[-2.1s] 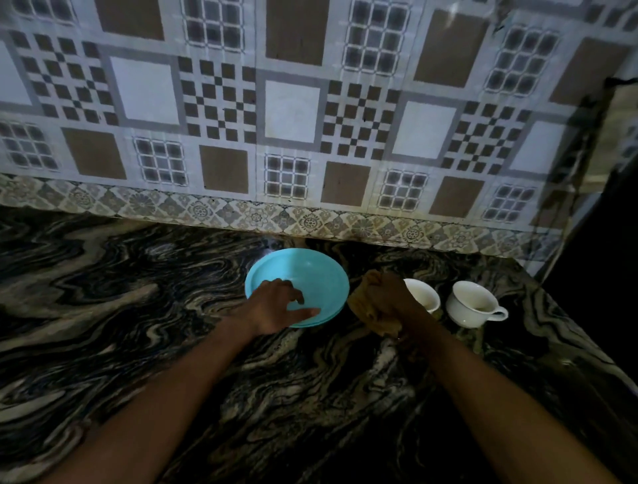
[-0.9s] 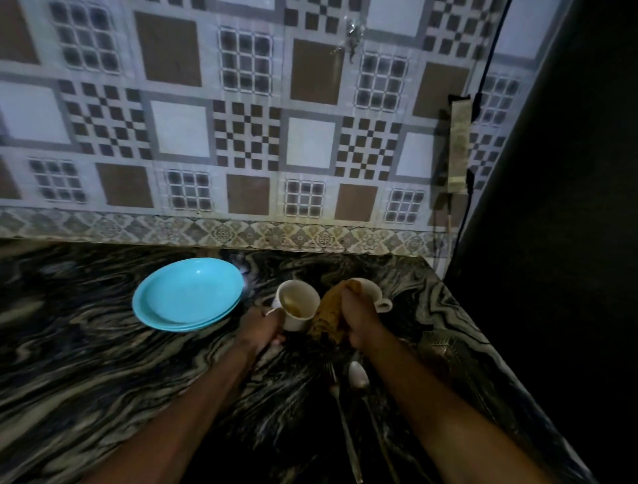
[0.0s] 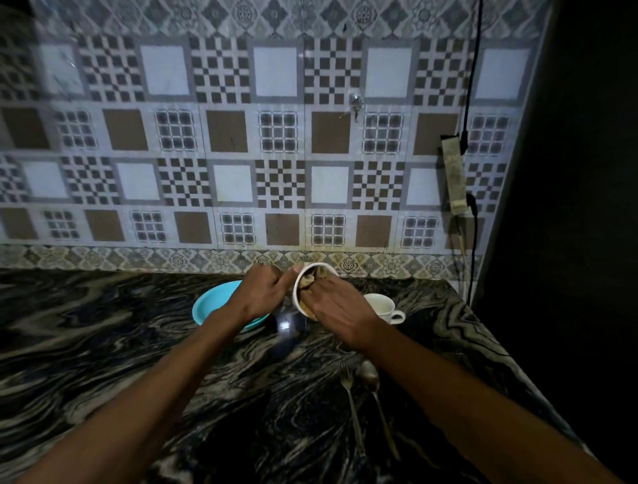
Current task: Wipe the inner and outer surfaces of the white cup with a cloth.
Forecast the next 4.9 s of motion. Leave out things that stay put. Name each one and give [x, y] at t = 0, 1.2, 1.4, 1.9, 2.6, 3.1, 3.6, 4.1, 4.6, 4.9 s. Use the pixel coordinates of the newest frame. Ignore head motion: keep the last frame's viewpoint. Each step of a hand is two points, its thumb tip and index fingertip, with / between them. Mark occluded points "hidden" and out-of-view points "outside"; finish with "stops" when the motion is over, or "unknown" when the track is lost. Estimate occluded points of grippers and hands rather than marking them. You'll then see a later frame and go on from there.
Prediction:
white cup: [313, 284] [321, 277] [316, 283] [293, 267] [296, 271] [298, 266] [273, 261] [296, 271] [279, 273] [289, 287]
yellow-brown cloth: [311, 286] [315, 285] [318, 286] [327, 256] [318, 259] [290, 257] [309, 281] [301, 296] [313, 259] [309, 247]
left hand: [299, 261]/[276, 297] [300, 256]/[284, 295] [294, 267]/[284, 304] [271, 258]/[284, 285] [274, 255]/[283, 293] [275, 247]/[284, 280] [248, 245]/[255, 279] [277, 250]/[266, 293] [254, 256]/[264, 293] [284, 285]/[268, 305]
right hand: [319, 313]/[310, 300] [310, 285]/[308, 272] [318, 270]/[307, 274] [322, 247]/[326, 238] [331, 254]/[322, 258] [297, 270]/[292, 271] [309, 256]/[311, 264] [289, 275]/[289, 276] [318, 248]/[306, 246] [296, 250]/[289, 255]

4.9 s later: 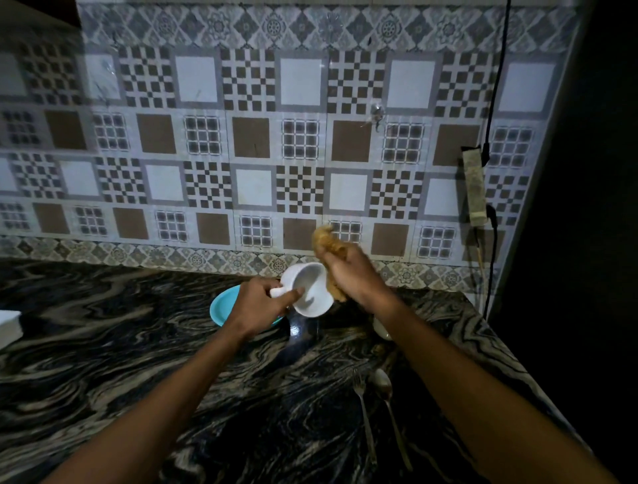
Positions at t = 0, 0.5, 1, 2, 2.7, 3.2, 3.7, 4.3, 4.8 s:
white cup: [308, 289] [302, 307] [310, 294] [320, 265] [324, 267] [317, 240] [323, 256] [305, 259] [306, 276]
yellow-brown cloth: [329, 251] [296, 272] [338, 294] [351, 260] [336, 239] [351, 244] [346, 235] [332, 270] [336, 264]
left hand: [303, 287]/[287, 306] [303, 301]/[276, 308] [313, 307]/[288, 306] [320, 278]/[300, 290] [308, 256]/[299, 212] [301, 240]/[285, 223] [311, 238]/[298, 218] [296, 240]/[288, 232] [304, 255]/[306, 243]
right hand: [317, 254]/[310, 259] [288, 285]/[276, 265] [315, 252]/[316, 273] [334, 265]/[337, 262] [338, 254]/[320, 223] [335, 248]/[331, 250] [338, 237]/[341, 238] [341, 245]/[337, 269] [335, 233]/[321, 243]

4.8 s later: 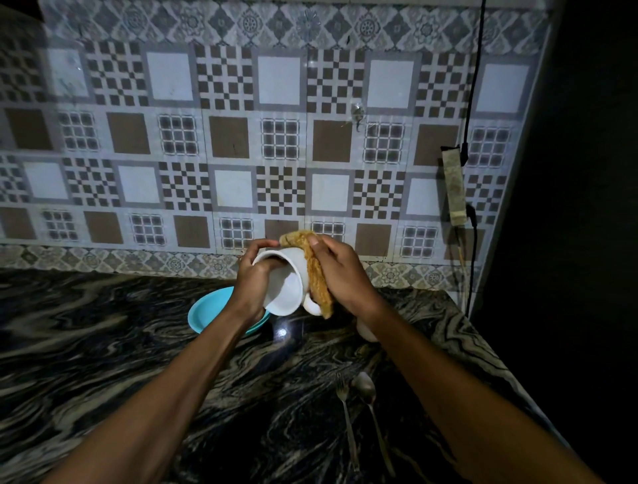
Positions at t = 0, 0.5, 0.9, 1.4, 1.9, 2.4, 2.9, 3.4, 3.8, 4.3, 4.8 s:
white cup: [283, 280] [275, 267] [281, 265] [281, 273] [278, 278] [276, 271] [289, 275] [282, 275] [285, 280] [287, 292] [287, 324]
yellow-brown cloth: [314, 267] [319, 283] [310, 240] [312, 261] [318, 290] [326, 266] [330, 279] [320, 270] [317, 253] [324, 273] [304, 286]
left hand: [281, 259]/[283, 246] [273, 259]/[270, 249] [282, 267]/[277, 255] [285, 277]/[281, 265] [269, 259]/[271, 254] [268, 252]/[270, 247] [278, 254]/[280, 249] [273, 255]/[273, 250] [279, 264]/[294, 258] [292, 275]/[293, 275] [300, 306]/[296, 302]
right hand: [312, 235]/[298, 246] [317, 240]/[306, 255] [310, 243]/[314, 242] [307, 257]/[313, 252] [312, 269]/[310, 260] [315, 252]/[317, 242] [322, 290]/[321, 252] [312, 289]/[310, 254] [303, 257]/[303, 247] [309, 268]/[307, 273] [291, 311]/[294, 299]

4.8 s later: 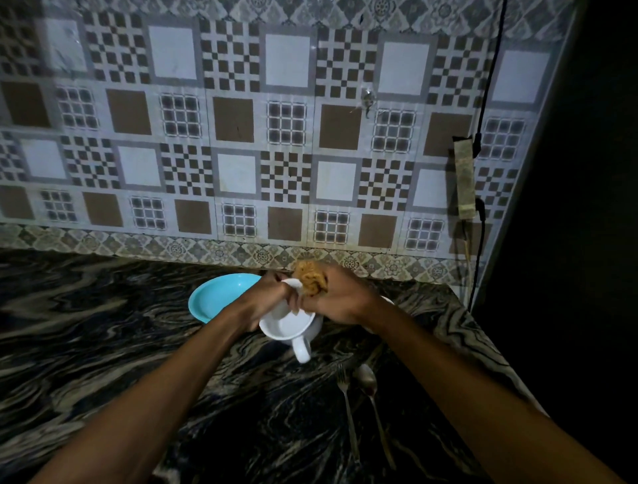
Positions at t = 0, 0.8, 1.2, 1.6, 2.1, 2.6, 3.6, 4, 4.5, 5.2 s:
white cup: [384, 302] [384, 302] [384, 302] [384, 302] [384, 302] [384, 302] [384, 302] [382, 310] [399, 326] [369, 292]
yellow-brown cloth: [310, 276] [311, 313] [307, 338] [314, 335] [357, 287] [390, 292] [440, 309] [427, 310] [426, 322] [372, 307]
left hand: [304, 297]/[301, 293] [280, 308]/[279, 302] [281, 319]/[291, 307] [287, 309]/[285, 304] [341, 285]/[347, 287] [375, 277]/[371, 279] [412, 324]/[409, 319] [410, 320]/[421, 327] [385, 315]/[399, 343] [358, 269]/[335, 300]
right hand: [297, 302]/[299, 290] [299, 305]/[312, 300] [305, 322]/[312, 321] [307, 317]/[317, 319] [356, 272]/[342, 276] [403, 265]/[388, 278] [447, 287]/[448, 296] [440, 294]/[438, 296] [438, 301]/[439, 306] [362, 309]/[358, 310]

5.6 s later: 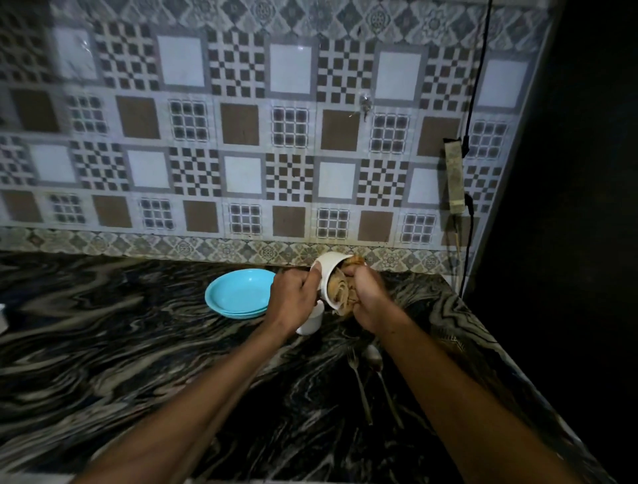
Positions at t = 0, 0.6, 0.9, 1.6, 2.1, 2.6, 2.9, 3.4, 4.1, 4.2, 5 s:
white cup: [331, 275] [299, 278] [296, 265] [297, 265] [304, 269] [306, 260] [314, 257] [298, 252] [294, 245] [293, 243] [287, 268]
yellow-brown cloth: [342, 288] [308, 286] [318, 268] [297, 265] [293, 264] [327, 276] [306, 266] [307, 269] [286, 258] [282, 258] [284, 289]
left hand: [318, 260]/[309, 297] [277, 254]/[273, 302] [266, 247]/[281, 287] [259, 255]/[273, 278] [275, 259]/[282, 288] [279, 244]/[274, 288] [288, 247]/[270, 290] [266, 242]/[277, 279] [261, 240]/[278, 274] [260, 238]/[274, 274] [258, 245]/[251, 292]
right hand: [338, 270]/[323, 269] [301, 267]/[291, 274] [324, 250]/[315, 253] [321, 265]/[299, 254] [303, 267]/[280, 264] [330, 266]/[317, 255] [310, 267]/[308, 251] [319, 237]/[304, 247] [286, 262]/[265, 252] [285, 260]/[266, 259] [282, 264]/[269, 270]

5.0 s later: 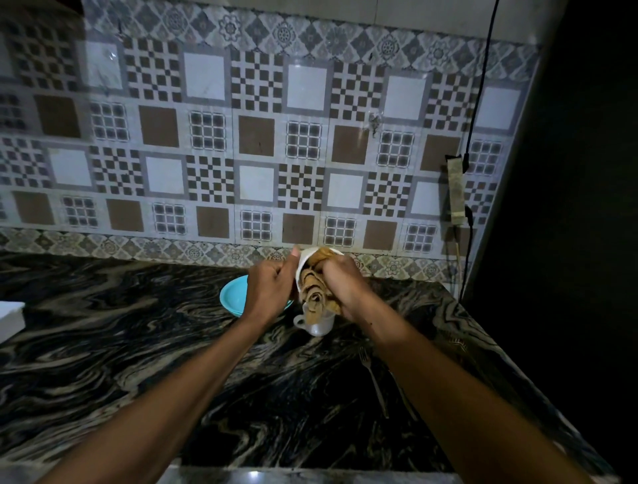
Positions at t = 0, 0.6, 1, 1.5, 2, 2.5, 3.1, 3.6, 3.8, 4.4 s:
white cup: [315, 268] [302, 255] [314, 243] [309, 268] [307, 282] [305, 297] [307, 293] [309, 287] [318, 281] [333, 284]
yellow-brown cloth: [317, 286] [330, 235] [297, 261] [321, 287] [308, 263] [297, 264] [303, 264] [314, 267] [337, 261] [337, 254]
left hand: [294, 245]/[286, 289] [278, 253]/[294, 270] [277, 244]/[293, 271] [284, 250]/[296, 290] [312, 284]/[290, 296] [307, 294]/[282, 300] [315, 301]/[282, 303] [314, 288]/[297, 296] [322, 287]/[301, 295] [322, 283]/[302, 292]
right hand: [315, 263]/[303, 269] [345, 228]/[329, 211] [313, 267]/[289, 261] [321, 262]/[310, 268] [313, 269]/[290, 247] [302, 276]/[280, 262] [304, 272]/[284, 263] [301, 279]/[296, 261] [323, 257]/[319, 250] [341, 272]/[325, 243]

